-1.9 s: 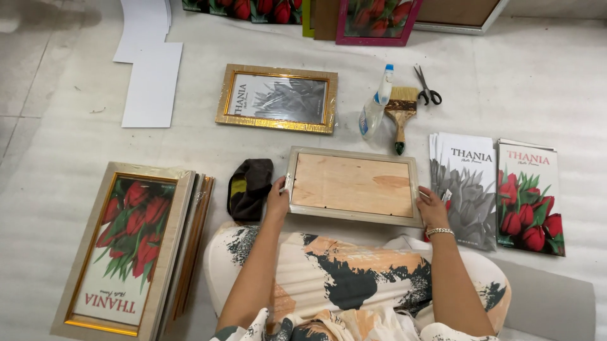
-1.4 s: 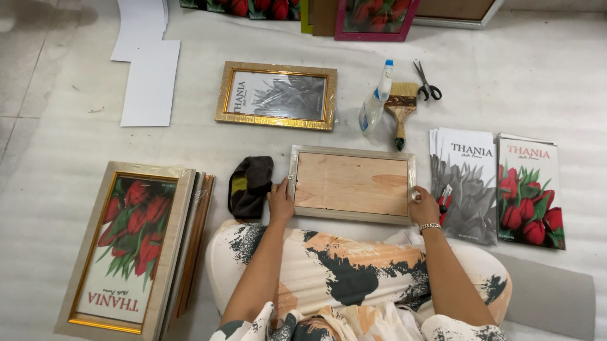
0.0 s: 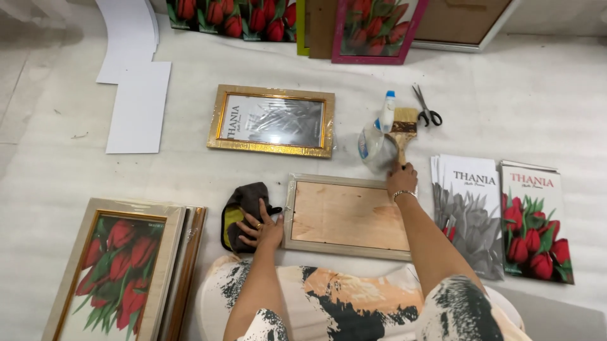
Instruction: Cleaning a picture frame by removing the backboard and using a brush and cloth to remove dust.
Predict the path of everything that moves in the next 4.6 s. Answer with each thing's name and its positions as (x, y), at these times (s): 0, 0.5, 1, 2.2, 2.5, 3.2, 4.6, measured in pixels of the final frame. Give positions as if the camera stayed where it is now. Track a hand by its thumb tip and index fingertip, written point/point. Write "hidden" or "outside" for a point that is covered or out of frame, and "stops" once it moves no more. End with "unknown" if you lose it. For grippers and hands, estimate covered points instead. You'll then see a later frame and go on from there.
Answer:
wide paintbrush: (403, 134) (435, 175) (432, 205) (429, 185) (433, 195) (376, 236) (308, 231)
right hand: (388, 173)/(396, 163) (446, 170)/(460, 165) (417, 205)/(419, 193) (415, 181)/(418, 171) (421, 186)/(433, 184) (370, 246)/(365, 231) (301, 237)/(299, 223)

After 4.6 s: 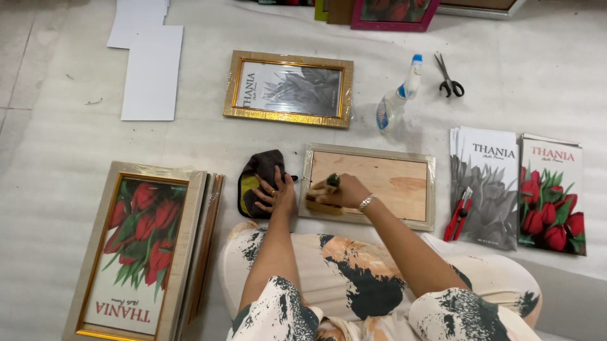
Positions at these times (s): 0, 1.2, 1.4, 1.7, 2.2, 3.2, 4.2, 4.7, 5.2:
wide paintbrush: (325, 195) (323, 151) (357, 155) (445, 164) (443, 150) (379, 151) (357, 141) (443, 124) (420, 95)
right hand: (317, 201)/(315, 189) (314, 148)/(316, 140) (351, 150)/(353, 140) (437, 163)/(441, 156) (434, 160)/(433, 147) (369, 154)/(369, 140) (347, 150)/(345, 135) (434, 141)/(431, 129) (414, 117)/(405, 109)

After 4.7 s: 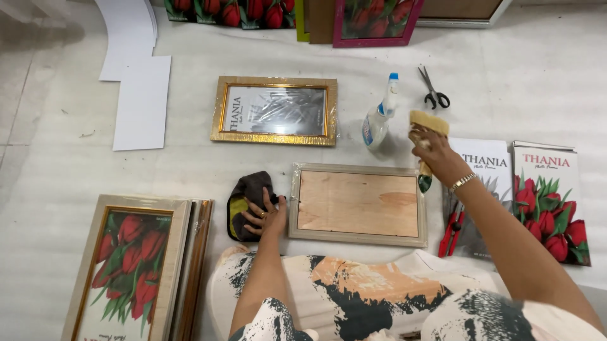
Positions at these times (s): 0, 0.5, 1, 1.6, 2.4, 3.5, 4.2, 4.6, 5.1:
wide paintbrush: (426, 139) (405, 111) stops
red utility knife: (451, 230) (451, 230) (451, 230) (449, 229) (435, 253) (407, 250) (342, 266) (323, 249) (308, 243)
left hand: (281, 196)/(263, 189) (286, 196)/(262, 187) (283, 197)/(260, 185) (281, 199)/(259, 182) (289, 209)/(274, 184) (323, 236)/(327, 211) (323, 237)/(327, 218) (321, 236)/(327, 221) (320, 228)/(322, 211)
right hand: (422, 155)/(417, 144) (402, 131)/(393, 124) (411, 186)/(421, 184) (442, 210)/(462, 209) (418, 199)/(417, 206) (414, 221)/(410, 218) (364, 228)/(364, 221) (351, 222)/(349, 215) (344, 215)/(346, 212)

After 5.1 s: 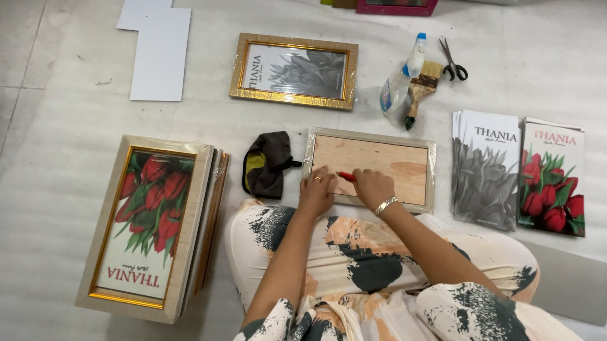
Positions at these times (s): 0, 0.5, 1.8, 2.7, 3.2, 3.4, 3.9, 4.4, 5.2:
red utility knife: (348, 176) (332, 177) (355, 146) (448, 179) (440, 183) (441, 183) (442, 183) (439, 187) (444, 178)
left hand: (331, 194)/(334, 178) (316, 180)/(316, 161) (330, 182)/(316, 155) (329, 180)/(316, 154) (334, 186)/(315, 155) (334, 187)/(315, 156) (332, 188)/(314, 157) (340, 195)/(314, 157) (341, 195)/(312, 157)
right hand: (356, 182)/(358, 179) (328, 180)/(329, 178) (350, 159)/(357, 145) (440, 193)/(450, 179) (434, 193)/(443, 184) (435, 192)/(443, 184) (445, 190)/(444, 185) (435, 180)/(436, 182) (444, 182)/(448, 180)

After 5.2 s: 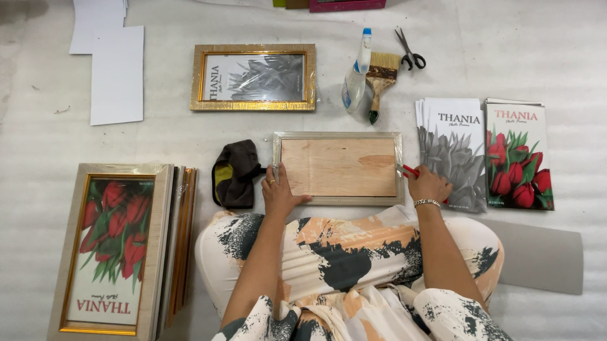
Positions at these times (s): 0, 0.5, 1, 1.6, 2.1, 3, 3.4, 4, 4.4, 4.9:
wooden backboard: (339, 168) (338, 167) (337, 165) (338, 165) (347, 166) (239, 136) (231, 143) (226, 151) stops
red utility knife: (410, 171) (405, 174) (409, 179) (410, 182) stops
dark grey and yellow cloth: (236, 173) (236, 173) (236, 173) (236, 173) (231, 176) (257, 192) (283, 156) (392, 114) stops
left hand: (312, 198)/(281, 164) (312, 199)/(280, 163) (353, 203)/(363, 175) (352, 190)/(364, 177) (250, 161)/(237, 149) (204, 184)/(216, 183) (204, 188)/(211, 188) (195, 189)/(200, 198) (202, 189)/(200, 204) (229, 175)/(188, 185)
right hand: (412, 175)/(416, 173) (410, 175)/(410, 177) (405, 169)/(410, 171) (406, 155)/(403, 161) (409, 165)/(405, 160) (245, 185)/(241, 179) (296, 171)/(288, 154) (375, 136)/(381, 114) (381, 164)/(386, 151) (380, 172)/(382, 164)

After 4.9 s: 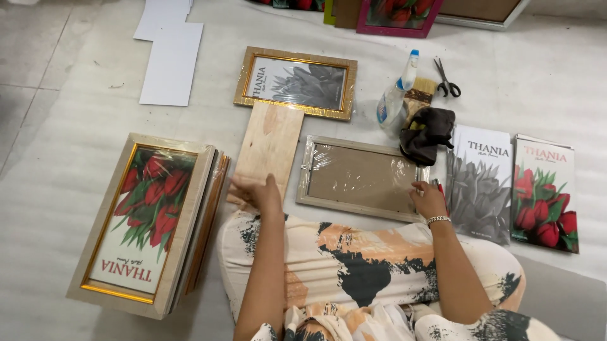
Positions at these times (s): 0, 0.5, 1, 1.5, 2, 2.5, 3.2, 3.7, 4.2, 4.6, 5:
wooden backboard: (267, 153) (269, 159) (272, 166) stops
gold frame with grey tulip print: (296, 83) (296, 83) (296, 83) (301, 82) (303, 86) (309, 76) (303, 77) stops
left hand: (267, 174)/(227, 178) (278, 146)/(247, 125) (276, 129)/(254, 121) (266, 122)/(251, 118) (249, 101)/(243, 104) (251, 87)/(248, 89) (292, 169)/(278, 145) (290, 185)/(286, 165) (330, 213)/(303, 176) (318, 194)/(294, 176) (315, 192)/(294, 176)
right hand: (410, 193)/(412, 186) (376, 186)/(375, 182) (357, 134)/(363, 127) (353, 129)/(360, 123) (351, 116)/(358, 115) (359, 105)/(367, 105) (388, 171)/(389, 166) (417, 209)/(431, 203) (412, 205)/(426, 192) (418, 177)/(426, 155) (437, 156)/(433, 147)

